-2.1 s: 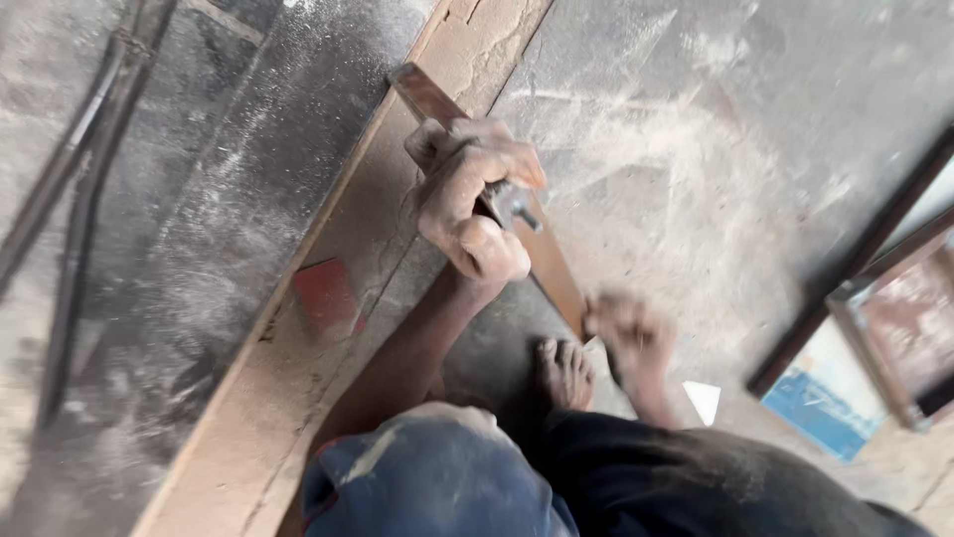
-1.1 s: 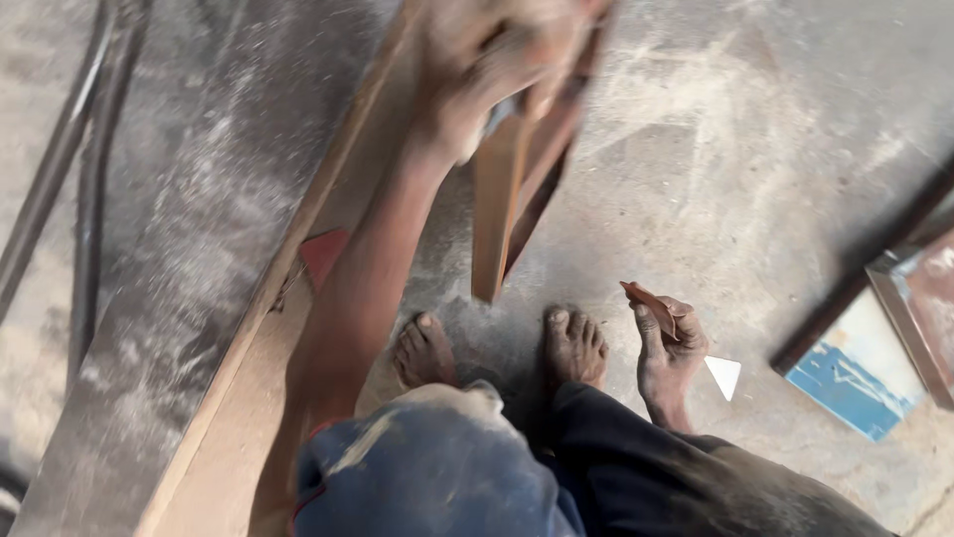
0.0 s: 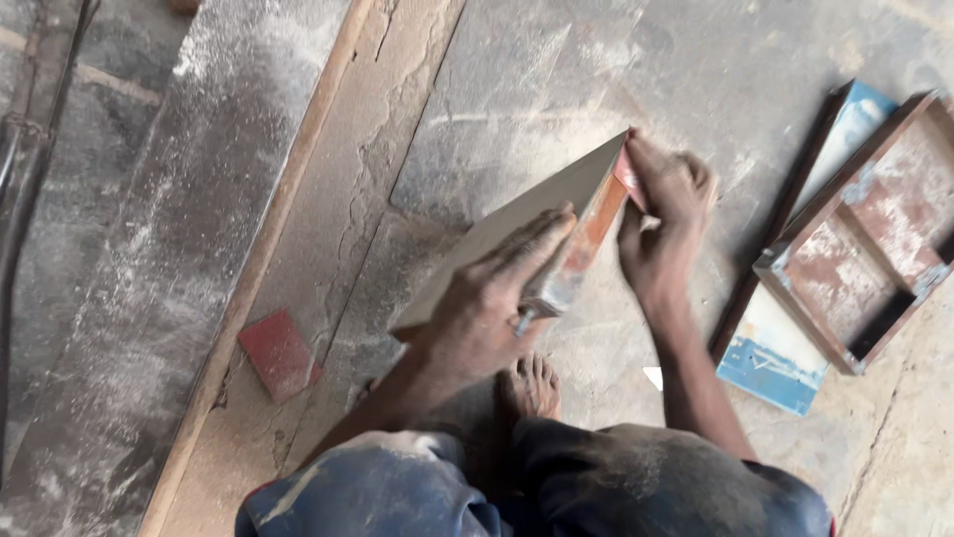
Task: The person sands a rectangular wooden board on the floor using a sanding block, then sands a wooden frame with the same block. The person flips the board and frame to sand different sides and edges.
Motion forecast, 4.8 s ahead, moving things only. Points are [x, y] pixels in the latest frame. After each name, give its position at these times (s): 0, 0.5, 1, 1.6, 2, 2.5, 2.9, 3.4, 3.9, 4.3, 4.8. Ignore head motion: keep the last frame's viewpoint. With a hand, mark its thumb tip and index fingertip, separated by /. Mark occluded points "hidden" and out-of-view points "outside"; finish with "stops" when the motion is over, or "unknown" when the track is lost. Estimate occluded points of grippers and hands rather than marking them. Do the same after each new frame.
rusty brown rectangular tray-like panel: [529, 224] [536, 230] [531, 238] [532, 225] [533, 228] [540, 235] [546, 237] [549, 255] [546, 255] [535, 243] [534, 236]
folded red sandpaper piece: [630, 179] [617, 222] [624, 208] [607, 294] [611, 293] [587, 338] [634, 209] [659, 213] [667, 201] [609, 241] [521, 345]
left hand: [555, 298]/[559, 218] [559, 315]/[566, 230] [563, 327]/[566, 243] [567, 317]/[569, 228] [585, 320]/[573, 223] [569, 312]/[566, 234] [557, 335]/[562, 248] [568, 346]/[580, 262] [562, 358]/[575, 263] [551, 338]/[556, 246] [559, 313]/[553, 245]
right hand: [635, 220]/[619, 161] [626, 207]/[632, 180] [645, 220]/[634, 169] [608, 267]/[599, 248] [613, 263]/[599, 245] [614, 259]/[593, 238] [644, 223]/[636, 216] [654, 221]/[654, 217] [656, 224]/[659, 213] [584, 266]/[588, 229] [533, 357]/[519, 294]

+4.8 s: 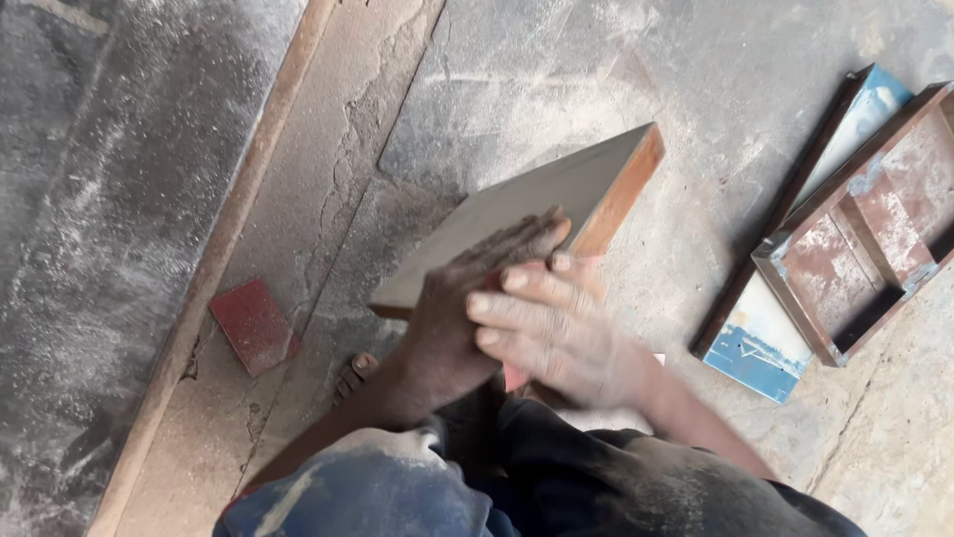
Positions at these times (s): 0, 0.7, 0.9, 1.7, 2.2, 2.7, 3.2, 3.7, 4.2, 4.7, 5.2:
rusty brown rectangular tray-like panel: [537, 216] [542, 156] [551, 159] [563, 153] [531, 137] [525, 146] [552, 109] [543, 119] [553, 140] [552, 128] [530, 149]
folded red sandpaper piece: [519, 336] [643, 190] [665, 145] [698, 93] [677, 123] [677, 291] [617, 223] [571, 142] [525, 229] [567, 180] [515, 237]
left hand: [558, 300]/[557, 228] [601, 177]/[582, 101] [608, 153]/[587, 84] [640, 82]/[615, 60] [598, 40]/[590, 32] [588, 123]/[550, 33] [522, 138]/[502, 116] [507, 207]/[494, 132] [520, 235]/[506, 152] [508, 285]/[496, 149] [607, 126]/[589, 4]
right hand: [530, 348]/[520, 282] [657, 183]/[654, 95] [655, 178]/[657, 96] [671, 126]/[703, 64] [660, 133]/[677, 92] [709, 274]/[678, 281] [610, 237]/[621, 192] [533, 173]/[520, 145] [520, 215]/[507, 199] [546, 187]/[521, 171] [534, 228]/[503, 202]

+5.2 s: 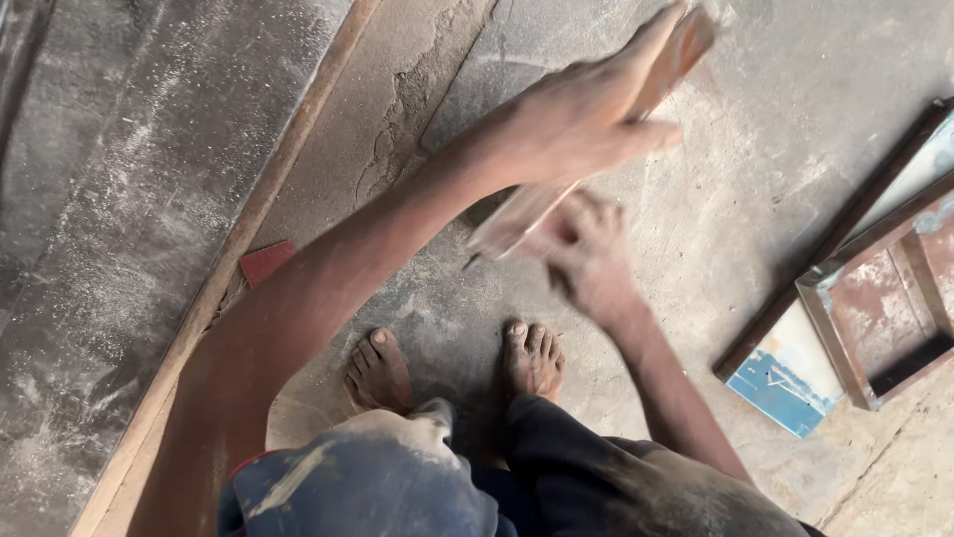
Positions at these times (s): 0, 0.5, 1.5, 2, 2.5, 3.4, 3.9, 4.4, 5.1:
rusty brown rectangular tray-like panel: [584, 142] [576, 129] [567, 147] [561, 143] [541, 139] [537, 150] [552, 118] [569, 91] [599, 55]
folded red sandpaper piece: [552, 231] [545, 223] [530, 203] [641, 100] [520, 173] [514, 182] hidden hidden hidden
left hand: [673, 127]/outside [644, 90]/outside [642, 100]/[633, 13] [619, 87]/[601, 44] [600, 68]/[584, 19] [591, 77]/[587, 36] [591, 73]/[599, 5] [613, 64]/outside [623, 64]/outside
right hand: [572, 224]/[545, 194] [553, 159]/[573, 121] [522, 216]/[530, 199] [607, 98]/[633, 99] [539, 179]/[532, 123] [497, 218]/[513, 166] [531, 170]/[539, 136] [574, 2]/outside outside

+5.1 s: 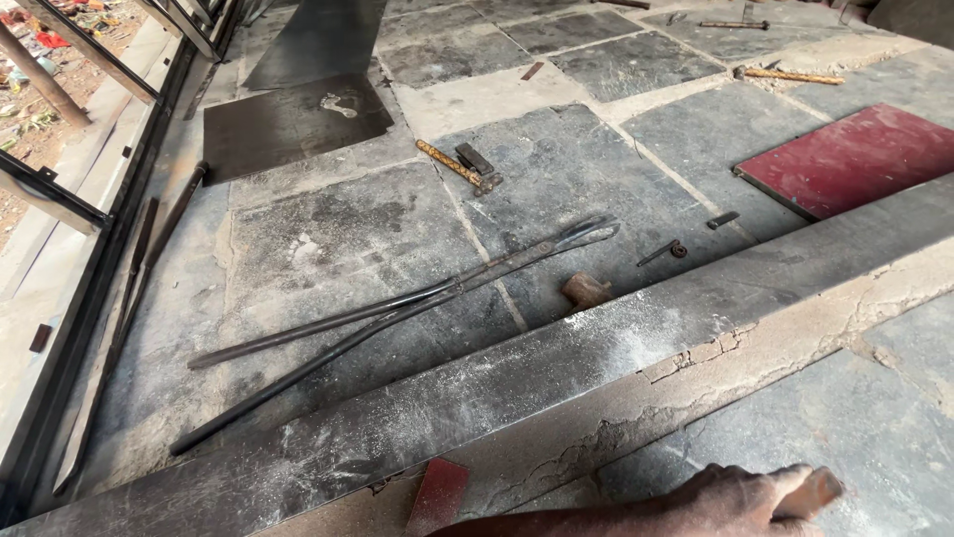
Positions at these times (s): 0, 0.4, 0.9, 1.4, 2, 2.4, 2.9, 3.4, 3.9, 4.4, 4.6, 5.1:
rusty brown rectangular tray-like panel: [783, 515] [728, 519] [722, 528] [693, 499] [670, 481] [672, 474] [672, 476] [666, 486] [606, 463] [609, 463] [607, 469] [612, 484]
folded red sandpaper piece: hidden hidden hidden [731, 476] [693, 432] [686, 434] [682, 437] [673, 432] [652, 432] [631, 433] [648, 431] [636, 434]
left hand: [805, 533]/[796, 465] [786, 510]/[778, 465] [779, 510]/[781, 450] [733, 473]/[729, 426] [667, 427]/[683, 408] [667, 421]/[676, 376] [668, 438]/[689, 399] [652, 432]/[669, 382] [658, 408]/[685, 379] [663, 414]/[689, 388] [662, 415]/[686, 393] [671, 414]/[696, 396]
right hand: [768, 445]/[756, 435] [752, 461]/[744, 448] [714, 496]/[717, 480] [653, 533]/[667, 505] [628, 467]/[652, 434] [628, 448]/[646, 413] [660, 445]/[664, 424] [630, 452]/[639, 425] [591, 438]/[621, 407] [594, 454]/[602, 425] [589, 453]/[601, 425] [594, 450]/[622, 416]

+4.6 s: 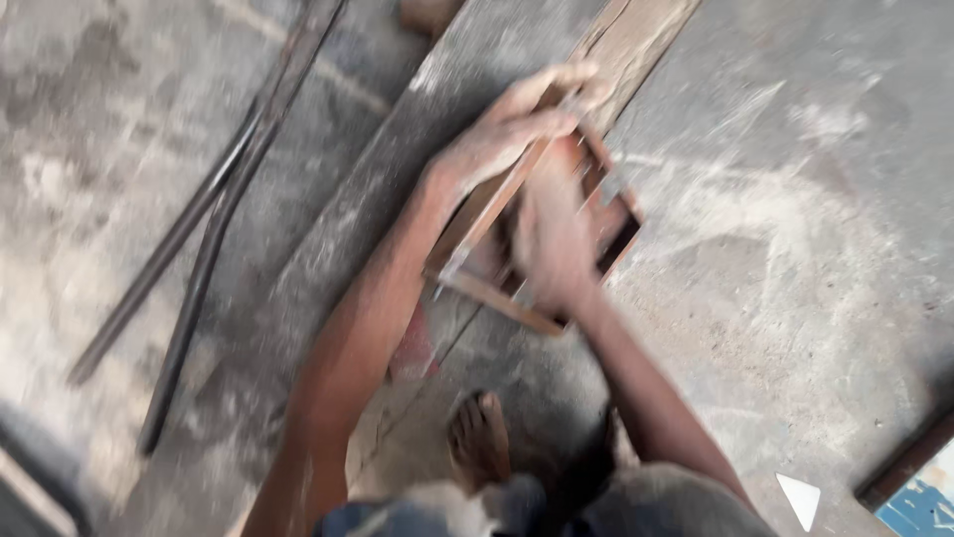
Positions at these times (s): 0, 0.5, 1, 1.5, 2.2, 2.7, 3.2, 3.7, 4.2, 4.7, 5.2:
rusty brown rectangular tray-like panel: [537, 216] [549, 225] [552, 220] [556, 216] [557, 214] [557, 217] [554, 219] [556, 217] [548, 220] stops
folded red sandpaper piece: [563, 152] [551, 160] hidden hidden hidden hidden hidden hidden [550, 173] [561, 159] [520, 233]
left hand: [572, 122]/[592, 71] [583, 112]/[605, 67] [585, 95]/[603, 36] [581, 94]/[597, 40] [595, 84]/[605, 68] [597, 90]/[604, 77] [591, 92]/[602, 73] [598, 91]/[608, 67] [588, 105]/[603, 80] [578, 125]/[598, 89] [577, 127]/[600, 84]
right hand: [510, 218]/[510, 177] [515, 204]/[529, 148] [539, 178]/[547, 122] [533, 178]/[557, 117] [525, 182]/[543, 118] [537, 165]/[545, 118] [529, 180]/[552, 119] [538, 170]/[559, 110] [528, 221]/[531, 178] [529, 215]/[542, 166] [524, 242]/[525, 194]

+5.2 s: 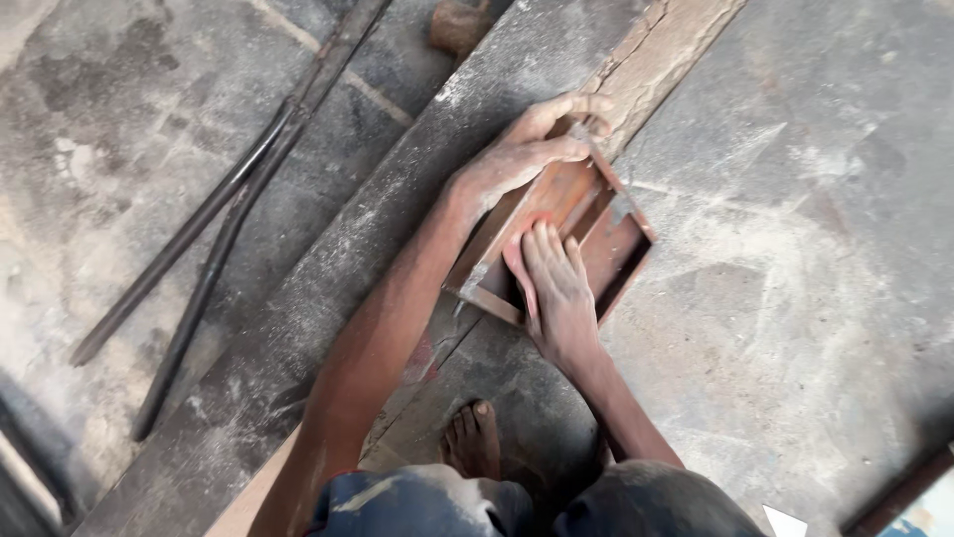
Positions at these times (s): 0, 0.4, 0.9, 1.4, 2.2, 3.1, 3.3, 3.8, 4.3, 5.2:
folded red sandpaper piece: [525, 246] [506, 275] [546, 214] [518, 291] [526, 284] [523, 284] [569, 231] [531, 273] [553, 242] [538, 280]
left hand: [585, 150]/[610, 112] [582, 151]/[609, 113] [588, 149]/[617, 110] [599, 149]/[631, 104] [609, 147]/[639, 108] [607, 155]/[630, 105] [609, 153]/[628, 114] [610, 153]/[632, 110] [604, 164]/[618, 132] [613, 167]/[634, 142]
right hand: [528, 255]/[533, 210] [511, 263]/[506, 225] [528, 266]/[520, 232] [522, 308]/[492, 269] [542, 336]/[497, 289] [549, 329]/[509, 290] [561, 287]/[527, 250] [588, 301]/[543, 274] [579, 307]/[529, 275] [623, 286]/[546, 286]

